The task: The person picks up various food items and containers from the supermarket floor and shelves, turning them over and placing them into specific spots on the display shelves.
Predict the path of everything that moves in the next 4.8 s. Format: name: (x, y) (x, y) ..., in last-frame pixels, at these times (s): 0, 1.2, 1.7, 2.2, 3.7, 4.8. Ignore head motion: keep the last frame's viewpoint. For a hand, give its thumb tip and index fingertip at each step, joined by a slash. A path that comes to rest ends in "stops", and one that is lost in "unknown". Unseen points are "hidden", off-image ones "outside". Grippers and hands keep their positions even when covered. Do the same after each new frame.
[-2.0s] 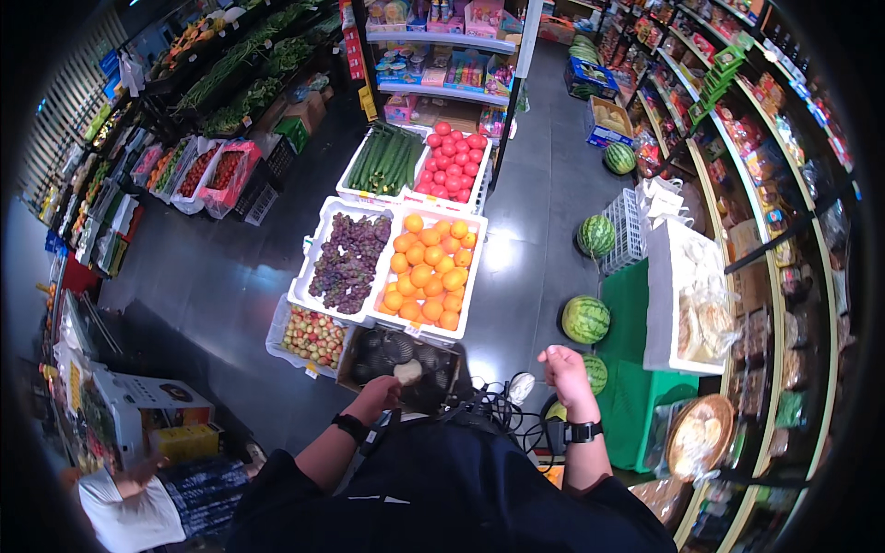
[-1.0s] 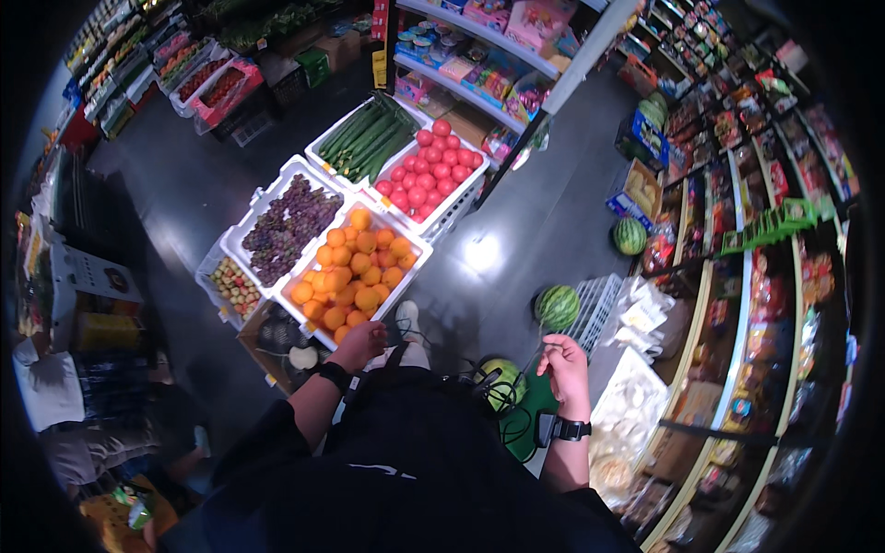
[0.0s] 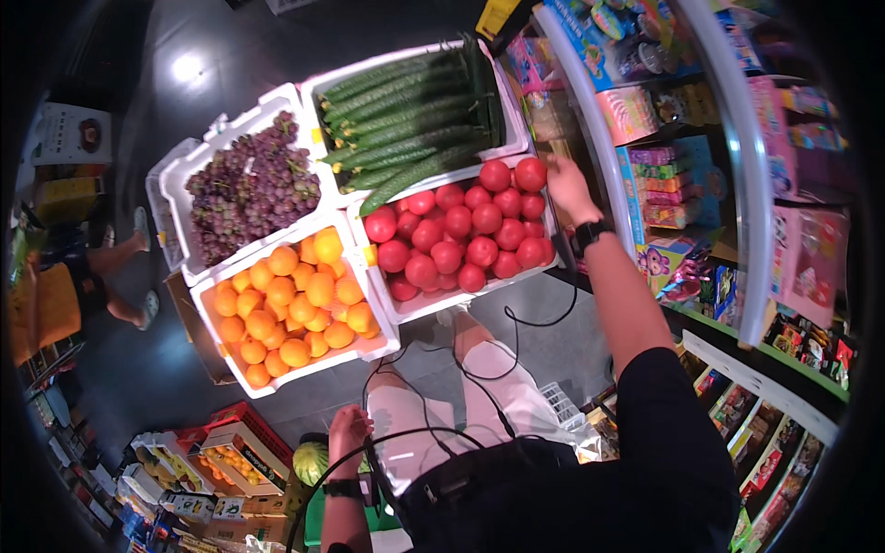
small clear candy bottle with yellow top: hidden (569, 186) (612, 164) (635, 171) (615, 166) (614, 171)
left hand: (347, 411)/(357, 408) (391, 395)/(399, 394) (385, 397)/(395, 394) (395, 392)/(404, 392) (390, 398)/(398, 397) (403, 393)/(411, 396)
right hand: (551, 167)/(551, 156) (566, 190)/(576, 176) (603, 169)/(626, 168) (636, 170)/(646, 176) (627, 171)/(622, 179) (622, 167)/(638, 174)

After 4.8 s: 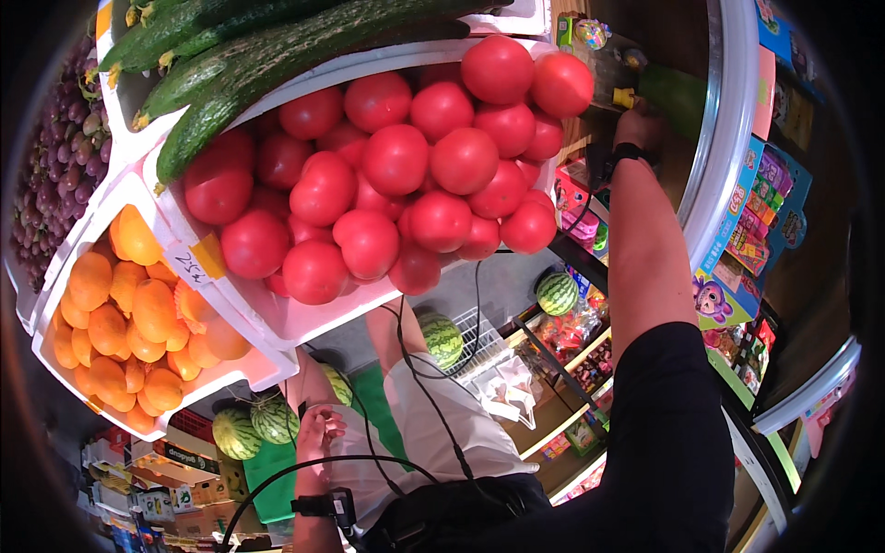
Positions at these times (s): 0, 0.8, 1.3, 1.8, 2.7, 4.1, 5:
small clear candy bottle with yellow top: (624, 98) (621, 98) (616, 94) (636, 130) stops
clear candy container with colorful round toy: (589, 33) (589, 33) (589, 33) (589, 33) (610, 103) hidden hidden
left hand: (318, 416)/(328, 409) (311, 417)/(321, 410) (314, 416)/(322, 408) (293, 429)/(302, 421) (285, 436)/(295, 427) (309, 406)/(319, 404) (295, 410)/(305, 405)
right hand: (637, 98)/(650, 112) (638, 98)/(651, 113) (614, 88)/(635, 101) (585, 132)/(589, 132) (589, 140)/(594, 136) outside outside

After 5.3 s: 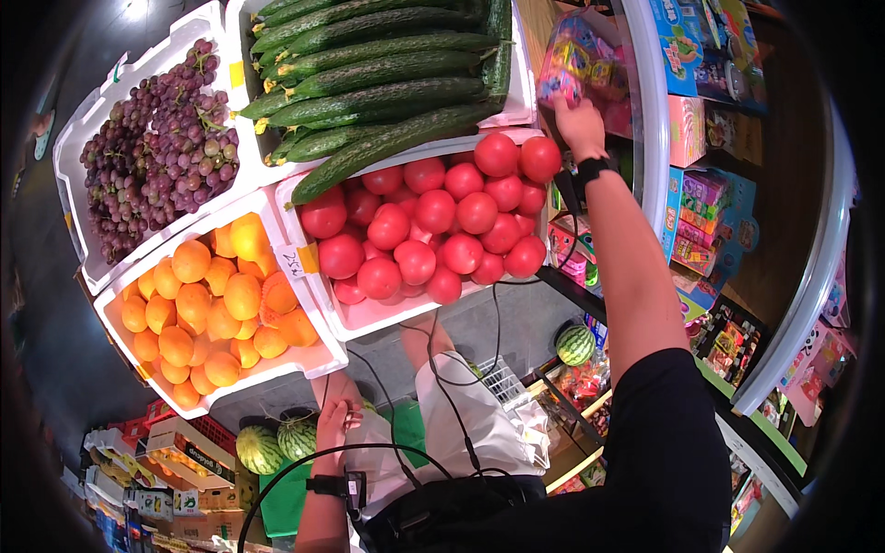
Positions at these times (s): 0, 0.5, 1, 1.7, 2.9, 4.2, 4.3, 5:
clear candy container with colorful round toy: hidden hidden hidden hidden (569, 161) (560, 116) stops
pink and blue multicolor candy box: (564, 66) (565, 78) (560, 92) (556, 64) (561, 73) stops
left hand: (340, 402)/(349, 401) (332, 405)/(341, 403) (336, 404)/(345, 401) (347, 400)/(354, 400) (334, 409)/(341, 407) (331, 406)/(339, 405) (327, 406)/(335, 404) (319, 418)/(327, 415)
right hand: (557, 93)/(582, 106) (559, 122)/(569, 122) (564, 151)/(571, 151) (557, 119)/(565, 110) (554, 199)/(564, 195) (578, 239)/(589, 226) (577, 248)/(590, 237) (575, 241)/(574, 235)

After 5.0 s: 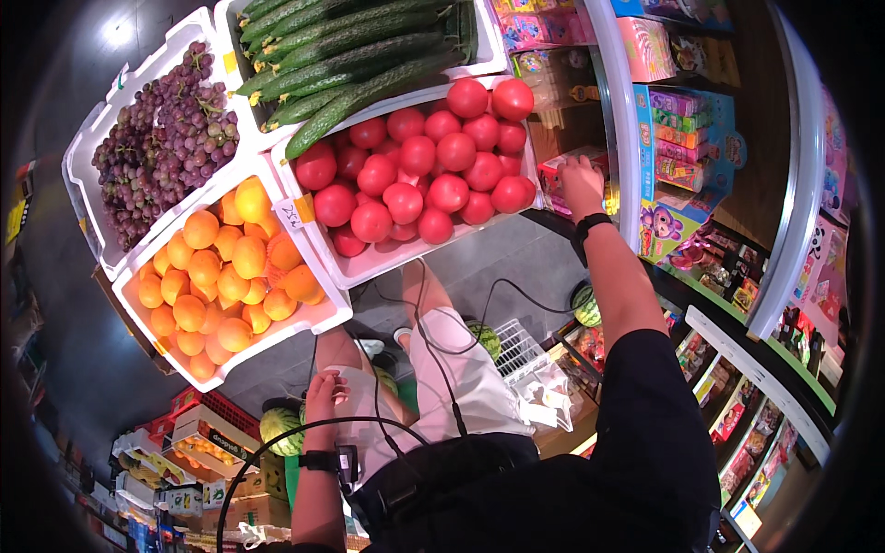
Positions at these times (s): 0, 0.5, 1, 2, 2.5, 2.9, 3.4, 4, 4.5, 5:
left hand: (327, 375)/(336, 373) (330, 361)/(338, 360) (330, 357)/(337, 356) (418, 263)/(423, 263) (428, 283)/(432, 284) (418, 288)/(421, 289) (428, 293)/(430, 294) (420, 298)/(422, 300) (422, 297)/(427, 299) (424, 292)/(428, 292)
right hand: (566, 181)/(565, 175) (546, 181)/(552, 184) (548, 178)/(546, 183) (569, 227)/(556, 219) (548, 212)/(548, 205) (551, 216)/(554, 208) (568, 216)/(565, 207) (581, 211)/(575, 201) (590, 213)/(581, 204) (589, 206)/(579, 197)

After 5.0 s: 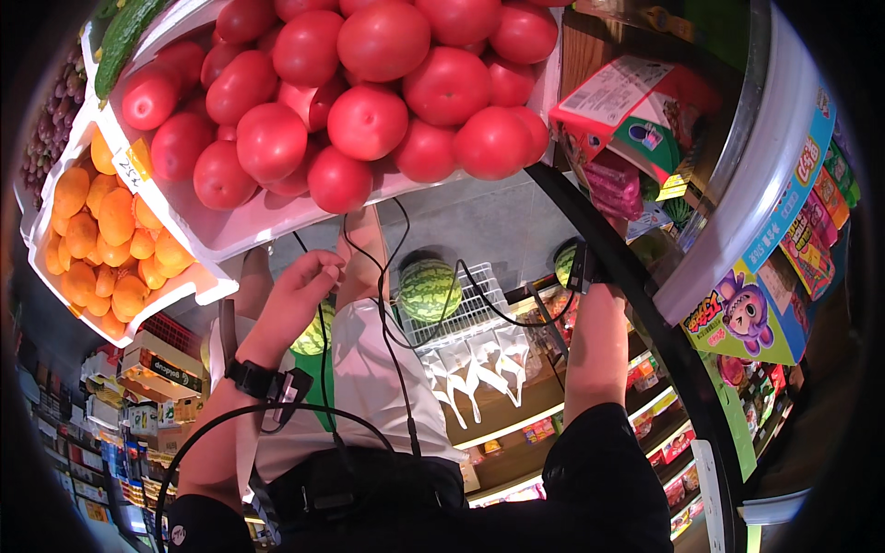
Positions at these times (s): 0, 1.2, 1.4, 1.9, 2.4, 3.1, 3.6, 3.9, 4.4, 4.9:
red and green display box of pink candy packs: (622, 134) (609, 101) (615, 95) (622, 77) (664, 90) (639, 176) stops
left hand: (333, 270)/(343, 266) (423, 257)/(428, 247) (503, 256)/(512, 225) (637, 143)/(602, 96) (589, 153)/(586, 132) (96, 405)/(104, 385) (176, 382)/(169, 367) (217, 431)/(211, 418) (190, 425)/(192, 421) (136, 401)/(136, 392)
right hand: (620, 181)/(608, 162) (605, 155)/(598, 146) (609, 148)/(605, 132) (610, 169)/(602, 150) (583, 227)/(577, 225) (474, 416)/(455, 418) (485, 386)/(481, 364) (448, 357)/(444, 360) (433, 361)/(433, 354) (396, 417)/(393, 406)

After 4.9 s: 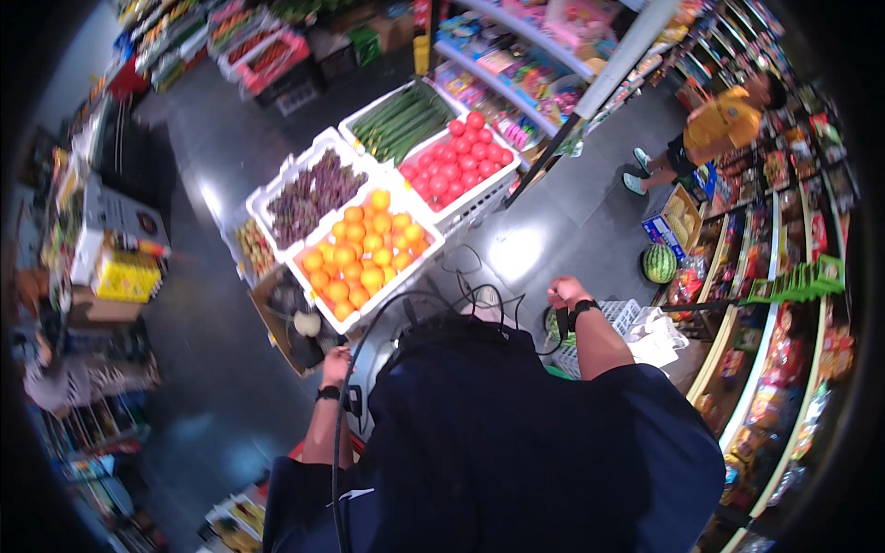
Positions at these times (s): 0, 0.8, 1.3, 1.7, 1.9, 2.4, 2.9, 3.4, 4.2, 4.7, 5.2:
clear box of yellow candy packs: hidden hidden hidden (580, 145) (580, 145) (580, 145) (582, 144) (580, 138) (598, 134) hidden hidden
left hand: (347, 351)/(349, 349) (353, 379)/(355, 370) (349, 307)/(354, 303) (464, 236)/(461, 242) (501, 196)/(496, 200) (520, 155)/(516, 152) (515, 156)/(510, 156) (513, 157)/(509, 159) (504, 176)/(499, 182) (518, 216)/(512, 234) (447, 298)/(449, 301)
right hand: (552, 283)/(549, 284) (501, 235)/(500, 241) (591, 275)/(580, 280) (630, 284)/(620, 287) (634, 273)/(624, 276) (598, 196)/(592, 201) (573, 148)/(575, 159) (567, 141)/(570, 153) (641, 207)/(634, 209) (667, 133)/(667, 151) (550, 141)/(534, 125)

